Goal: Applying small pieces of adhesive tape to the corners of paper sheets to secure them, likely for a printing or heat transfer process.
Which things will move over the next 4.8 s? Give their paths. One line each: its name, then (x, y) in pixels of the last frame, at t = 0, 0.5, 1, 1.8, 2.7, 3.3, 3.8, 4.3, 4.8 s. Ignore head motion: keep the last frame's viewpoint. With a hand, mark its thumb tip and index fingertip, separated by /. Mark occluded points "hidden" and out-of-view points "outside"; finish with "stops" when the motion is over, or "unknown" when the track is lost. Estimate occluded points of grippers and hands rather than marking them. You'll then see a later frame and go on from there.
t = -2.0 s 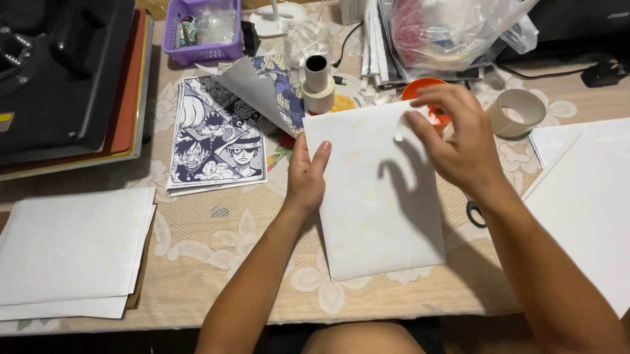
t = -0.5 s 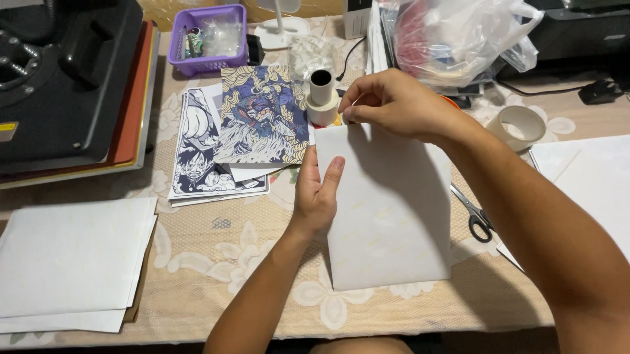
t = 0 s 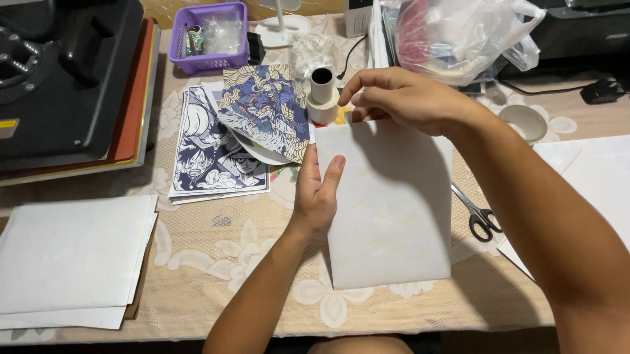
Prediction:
white transfer sheet with faint yellow marks: (386, 206) (386, 205) (385, 206) (368, 218) (350, 248) (353, 252) (350, 253) (357, 256) (357, 256)
small piece of white tape: hidden hidden hidden hidden hidden hidden (431, 106) (391, 152) (367, 178)
left hand: (339, 156)/(339, 141) (337, 157)/(337, 141) (337, 157)/(338, 138) (309, 157)/(309, 148) (321, 186)/(299, 168) (310, 185)/(299, 172) (309, 184)/(298, 174) (369, 188)/(363, 172) (352, 186)/(352, 190)
right hand: (358, 96)/(343, 107) (346, 123)/(335, 107) (340, 140)/(334, 114) (409, 138)/(406, 122) (430, 125)/(428, 125) (431, 118)/(431, 113) (439, 106)/(437, 88) (397, 152)/(400, 140) (379, 175)/(379, 166)

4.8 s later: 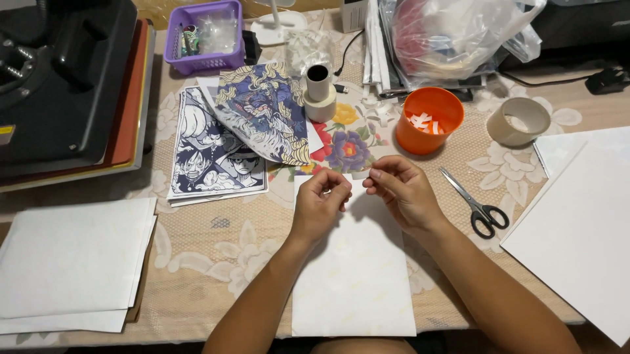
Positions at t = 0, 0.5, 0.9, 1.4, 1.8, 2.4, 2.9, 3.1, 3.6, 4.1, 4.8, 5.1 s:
small piece of white tape: (362, 175) (355, 185) (355, 184) (377, 171) (384, 164) (406, 144) (408, 143) (401, 147) (398, 147) (376, 154) stops
left hand: (347, 184)/(347, 188) (348, 184)/(350, 183) (353, 186)/(355, 188) (346, 178)/(347, 180) (353, 105)/(360, 99) (346, 212)/(346, 172) (343, 214)/(347, 172) (347, 213)/(351, 169) (360, 180)/(358, 170) stops
right hand: (375, 172)/(375, 163) (362, 184)/(362, 174) (358, 191)/(354, 181) (387, 163)/(384, 162) (397, 155)/(389, 164) (413, 144)/(393, 158) (411, 141)/(388, 166) (405, 148)/(387, 171) (399, 142)/(396, 149) (380, 150)/(376, 147) (378, 151)/(372, 152) (382, 142)/(373, 149)

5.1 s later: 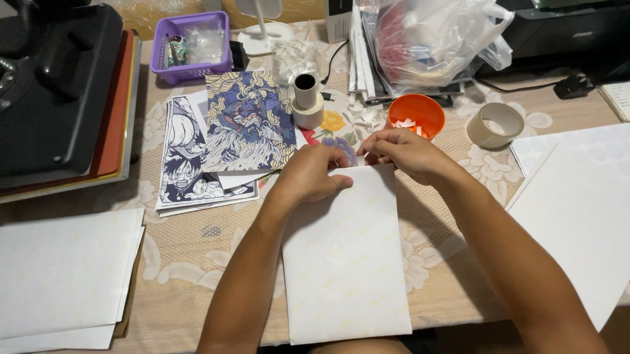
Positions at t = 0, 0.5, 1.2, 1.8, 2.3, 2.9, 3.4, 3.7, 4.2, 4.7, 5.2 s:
white transfer sheet with faint yellow marks: (345, 251) (347, 253) (345, 254) (349, 254) (353, 251) (350, 248) (354, 242) (357, 222) (341, 182) (329, 182) (313, 195)
left hand: (351, 184)/(348, 172) (354, 186)/(350, 173) (355, 186)/(351, 175) (316, 187)/(318, 173) (314, 185)/(319, 173) (313, 177)/(318, 163) (314, 170)/(319, 153) (312, 170)/(315, 149) (284, 124)/(274, 105) (242, 195)/(230, 165) (248, 258)/(249, 258)
right hand: (368, 146)/(360, 153) (363, 166)/(355, 154) (368, 181)/(357, 161) (370, 184)/(360, 167) (379, 174)/(368, 158) (381, 173)/(372, 155) (379, 166)/(381, 147) (389, 143)/(395, 126) (379, 252)/(382, 230) (428, 199)/(441, 174) (412, 184)/(426, 130)

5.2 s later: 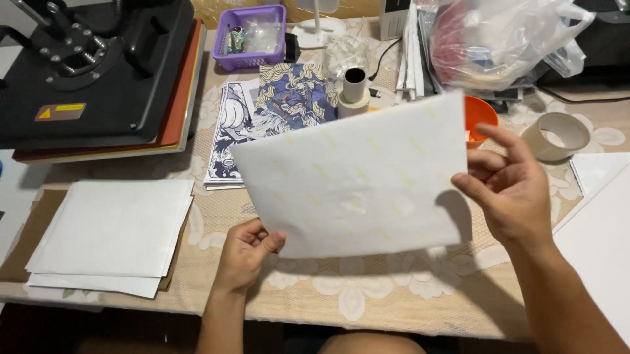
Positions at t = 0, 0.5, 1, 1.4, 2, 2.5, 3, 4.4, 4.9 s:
white transfer sheet with faint yellow marks: (354, 182) (392, 192) (372, 202) (97, 218) (109, 232) (107, 238) (120, 232) stops
blue and gold illustrated print: (293, 98) (293, 98) (293, 98) (293, 98) (278, 103) (251, 124) (260, 114) (270, 116) (269, 122)
left hand: (284, 235)/(285, 236) (269, 257)/(285, 222) (315, 229)/(323, 219) (89, 277)/(84, 265) (94, 270)/(90, 278) (92, 279)/(36, 299) (276, 185)/(261, 155) (263, 166)/(262, 170) (279, 179)/(271, 165)
right hand: (458, 182)/(479, 129) (465, 154)/(470, 131) (457, 108)/(459, 94) (368, 180)/(369, 152) (288, 139)/(285, 124) (247, 185)/(239, 166) (375, 149)/(352, 142) (414, 184)/(413, 174) unknown

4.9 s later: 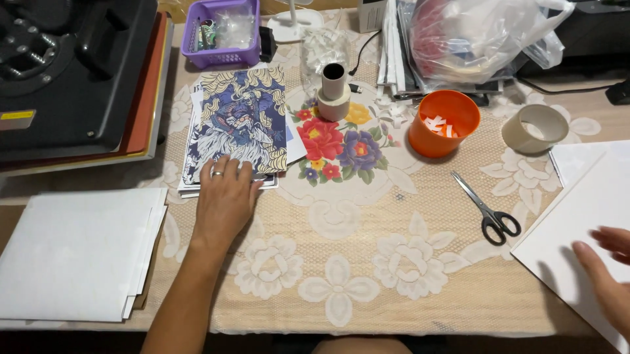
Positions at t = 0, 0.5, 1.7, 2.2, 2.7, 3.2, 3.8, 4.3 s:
blue and gold illustrated print: (242, 123) (244, 125) (237, 125) (237, 125) (237, 125) (241, 122) (241, 119) (244, 150)
glossy white board: (581, 231) (618, 241) outside (373, 228) (367, 221) stops
left hand: (257, 183)/(248, 169) (316, 168)/(305, 148) (406, 218)/(403, 190) (313, 183)/(307, 161) (312, 183)/(305, 165) (272, 180)/(263, 160) (266, 175)/(258, 159) (223, 155)/(224, 154)

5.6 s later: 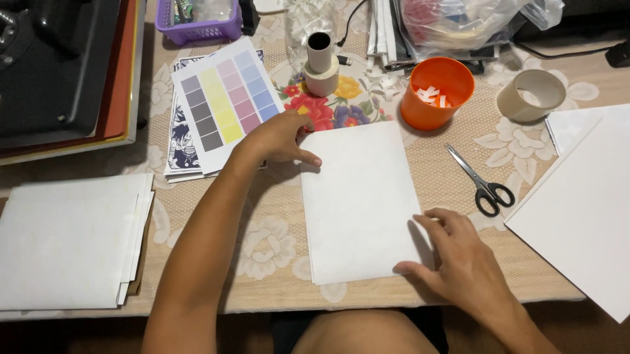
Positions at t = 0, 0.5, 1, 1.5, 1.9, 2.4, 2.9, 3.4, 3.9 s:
blue and gold illustrated print: (358, 202) (360, 200) (357, 200) (357, 193) (360, 195) (368, 210) (359, 210) stops
left hand: (320, 165)/(308, 137) (336, 143)/(306, 128) (311, 133)/(313, 119) (300, 131)/(299, 114) (296, 133)/(296, 118) (302, 137)/(303, 124) (307, 141)/(309, 131) (305, 144)/(306, 136) (310, 145)/(306, 134)
right hand: (399, 269)/(417, 218) (383, 277)/(398, 239) (383, 275)/(396, 236) (397, 154)/(418, 117) (398, 128)/(406, 97) (407, 136)/(412, 105) (441, 90)/(445, 81) (453, 101)/(453, 100) (443, 82)/(433, 76)

